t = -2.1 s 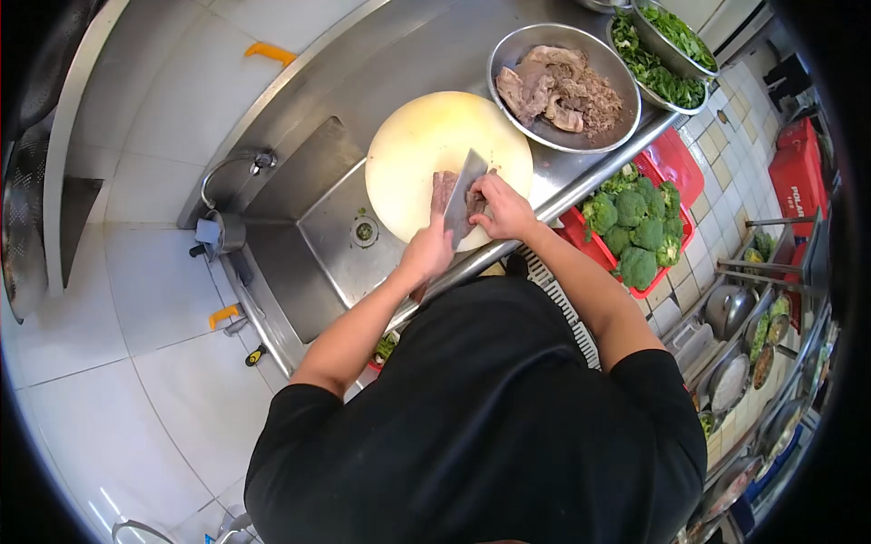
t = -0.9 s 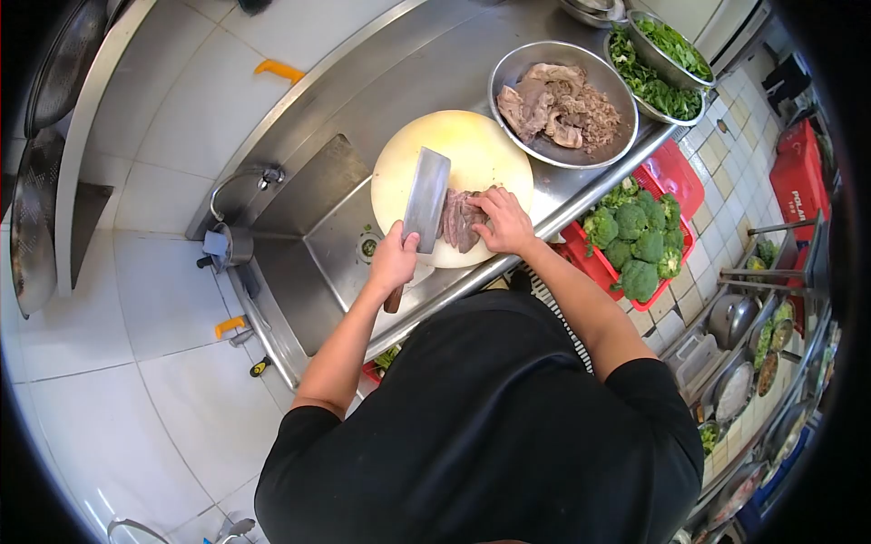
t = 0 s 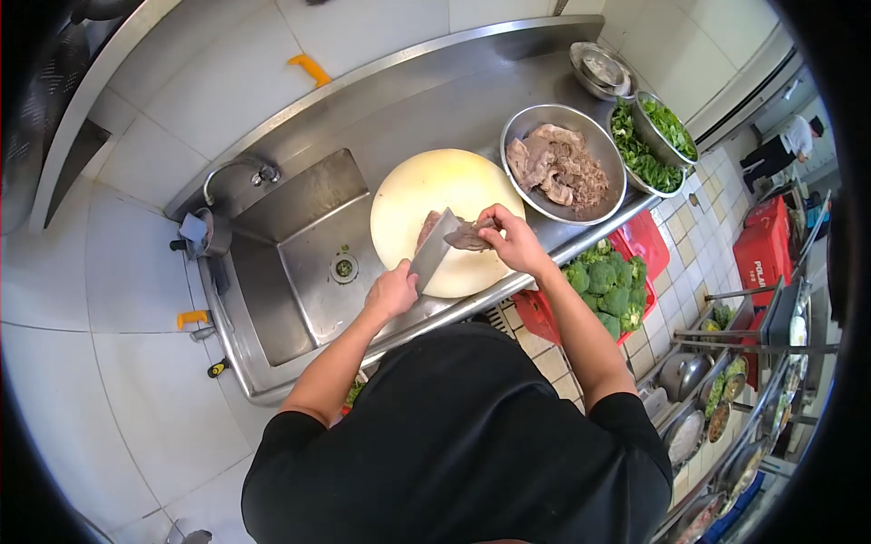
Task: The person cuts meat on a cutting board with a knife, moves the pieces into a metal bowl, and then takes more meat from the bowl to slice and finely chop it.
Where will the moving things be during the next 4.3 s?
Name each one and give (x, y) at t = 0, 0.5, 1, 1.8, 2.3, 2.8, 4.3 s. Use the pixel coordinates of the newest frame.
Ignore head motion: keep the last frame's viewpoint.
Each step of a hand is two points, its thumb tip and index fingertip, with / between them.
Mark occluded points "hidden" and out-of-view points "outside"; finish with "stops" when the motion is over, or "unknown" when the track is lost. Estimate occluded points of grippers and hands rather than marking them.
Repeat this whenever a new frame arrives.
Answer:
steel cleaver with wooden handle: (431, 253) (416, 246) (404, 255) (446, 266) (456, 262) (460, 262) (425, 286)
flat slab of cooked meat: (470, 237) (457, 242) (452, 241) (475, 258) (481, 260) (483, 256) (457, 271)
left hand: (415, 277)/(406, 272) (402, 267)/(396, 269) (395, 276)/(399, 277) (432, 291)/(429, 292) (444, 287)/(440, 286) (448, 288)/(437, 283) (410, 305)/(418, 310)
right hand: (482, 233)/(481, 223) (478, 227)/(473, 206) (475, 245)/(471, 232) (477, 260)/(483, 251) (478, 261)/(485, 252) (484, 264)/(488, 252) (468, 275)/(458, 252)

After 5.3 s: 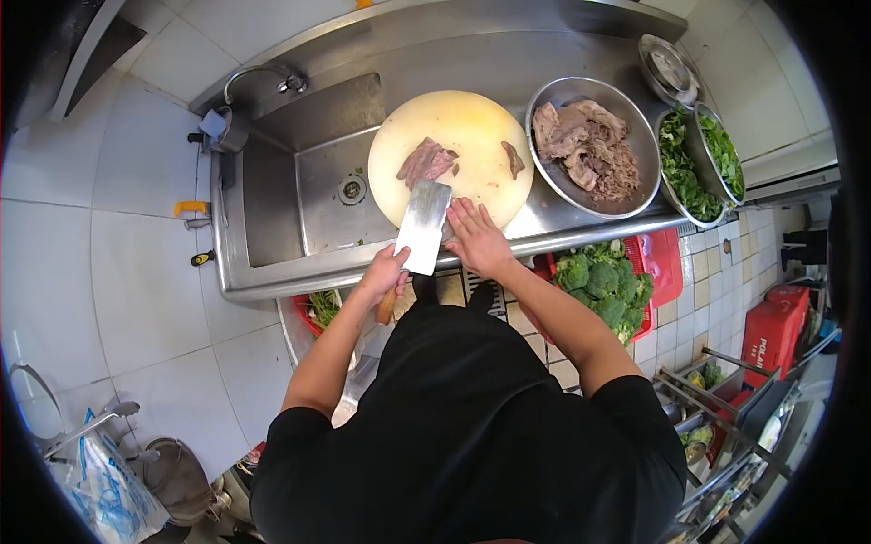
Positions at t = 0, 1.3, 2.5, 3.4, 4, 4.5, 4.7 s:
steel cleaver with wooden handle: (422, 230) (424, 224) (430, 227) (436, 226) (436, 232) (440, 230) (444, 230)
flat slab of cooked meat: (452, 226) (456, 215) (460, 210) (464, 214) (465, 218) stops
left hand: (410, 247)/(415, 253) (411, 244)/(417, 250) (419, 245)/(422, 253) (424, 246)/(427, 258) (424, 250)/(424, 256) (430, 251)/(430, 257) (435, 253)/(432, 258)

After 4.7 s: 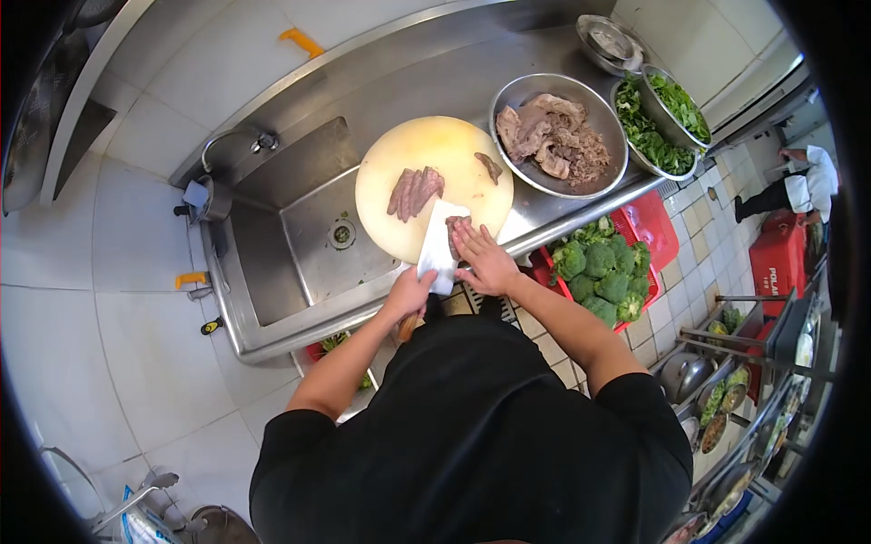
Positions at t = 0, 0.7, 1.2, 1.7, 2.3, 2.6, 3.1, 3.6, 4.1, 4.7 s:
steel cleaver with wooden handle: (438, 249) (411, 192) (355, 226) (354, 226) (356, 222) (357, 223) (379, 209) (410, 243) (419, 240) (427, 242)
flat slab of cooked meat: (457, 235) (454, 237) (457, 237) (462, 234) (435, 203) (435, 189) stops
narrow strip of meat trimming: (489, 167) (489, 167) (489, 167) (489, 167) (489, 167) (481, 160) (467, 182) (445, 237) (445, 239) (443, 244)
left hand: (435, 272)/(434, 278) (402, 219)/(400, 227) (352, 249)/(349, 254) (349, 250)/(344, 254) (349, 247)/(344, 249) (349, 246)/(347, 246) (369, 240)/(372, 241) (385, 272)/(380, 266) (394, 263)/(389, 260) (406, 267)/(397, 262)
right hand: (455, 272)/(456, 234) (462, 267)/(455, 236) (458, 235)/(456, 225) (448, 244)/(462, 223) (414, 215)/(419, 188) (467, 170)/(480, 151) (470, 183)/(466, 178) (456, 234)/(451, 223) (453, 237)/(449, 232) (454, 237)/(453, 232)

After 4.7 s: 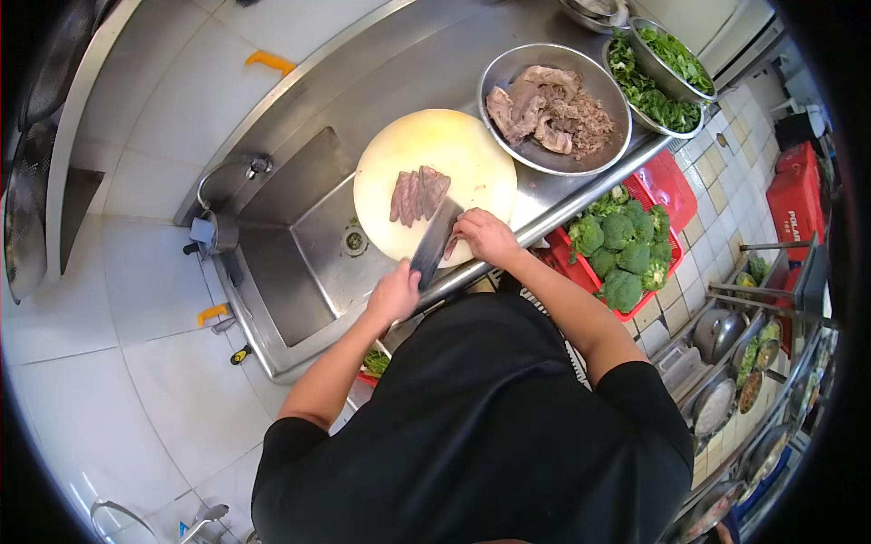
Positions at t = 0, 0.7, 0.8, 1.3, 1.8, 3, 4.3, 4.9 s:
steel cleaver with wooden handle: (434, 245) (436, 237) (443, 230) (432, 248) (416, 208) (408, 233) (416, 240) (421, 243)
left hand: (416, 274)/(407, 270) (416, 265)/(406, 262) (422, 260)/(413, 257) (416, 279)/(407, 272) (401, 244)/(391, 244) (391, 264)/(384, 262) (397, 268)/(390, 265) (404, 272)/(398, 272)
right hand: (461, 236)/(459, 231) (463, 236)/(458, 231) (462, 236)/(458, 231) (459, 236)/(459, 231) (463, 235)/(445, 217) (432, 243)/(428, 234) (441, 242)/(437, 238) (444, 253)/(443, 244)

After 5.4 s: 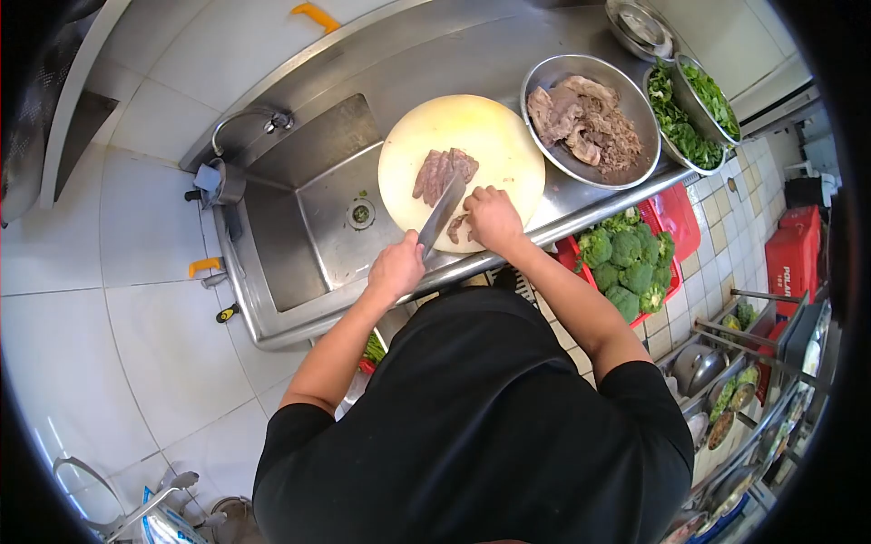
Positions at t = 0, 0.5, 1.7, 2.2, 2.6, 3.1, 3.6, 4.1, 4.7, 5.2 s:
steel cleaver with wooden handle: (441, 215) (444, 223) (465, 215) (468, 227) (465, 227) (397, 190) (376, 206) (393, 200) (432, 208) (434, 206)
narrow strip of meat trimming: (459, 227) (454, 234) (477, 228) (476, 226) (476, 228) (452, 237) (444, 229) (454, 232) (462, 227) (459, 224)
left hand: (419, 247)/(412, 244) (426, 261)/(417, 260) (443, 250)/(434, 248) (448, 265)/(437, 262) (443, 259)/(433, 256) (386, 227)/(381, 230) (368, 247)/(364, 250) (383, 240)/(376, 246) (404, 231)/(398, 230) (410, 242)/(402, 237)
right hand: (470, 221)/(472, 213) (454, 234)/(457, 225) (487, 222)/(485, 218) (492, 223)/(487, 220) (490, 223)/(487, 217) (466, 239)/(435, 224) (444, 227)/(446, 220) (449, 246)/(445, 226) (466, 242)/(463, 218) (452, 228)/(462, 214)

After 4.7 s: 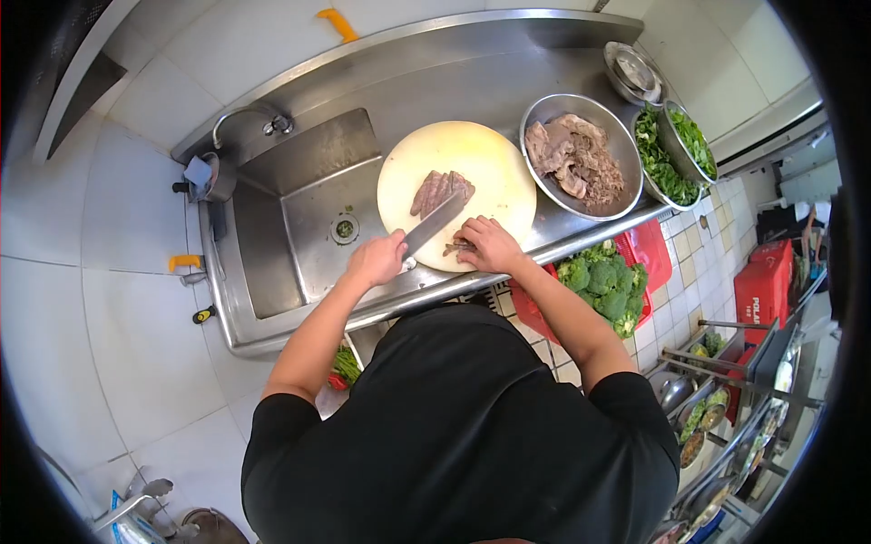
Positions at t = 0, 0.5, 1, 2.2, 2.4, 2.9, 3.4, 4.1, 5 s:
steel cleaver with wooden handle: (431, 226) (434, 223) (435, 256) (455, 233) (455, 244) (463, 231) (460, 250) (468, 233) (471, 248)
left hand: (403, 245)/(396, 244) (408, 257)/(400, 251) (416, 294)/(408, 291) (441, 271)/(431, 266) (443, 280)/(433, 276) (448, 270)/(438, 264) (449, 284)/(439, 279) (455, 272)/(444, 265) (462, 285)/(451, 280)
right hand: (460, 261)/(459, 238) (446, 247)/(456, 234) (459, 255)/(455, 243) (471, 257)/(465, 245) (472, 255)/(468, 244) (472, 251)/(470, 243) (477, 250)/(476, 244) (479, 246)/(478, 241) (487, 253)/(486, 245)

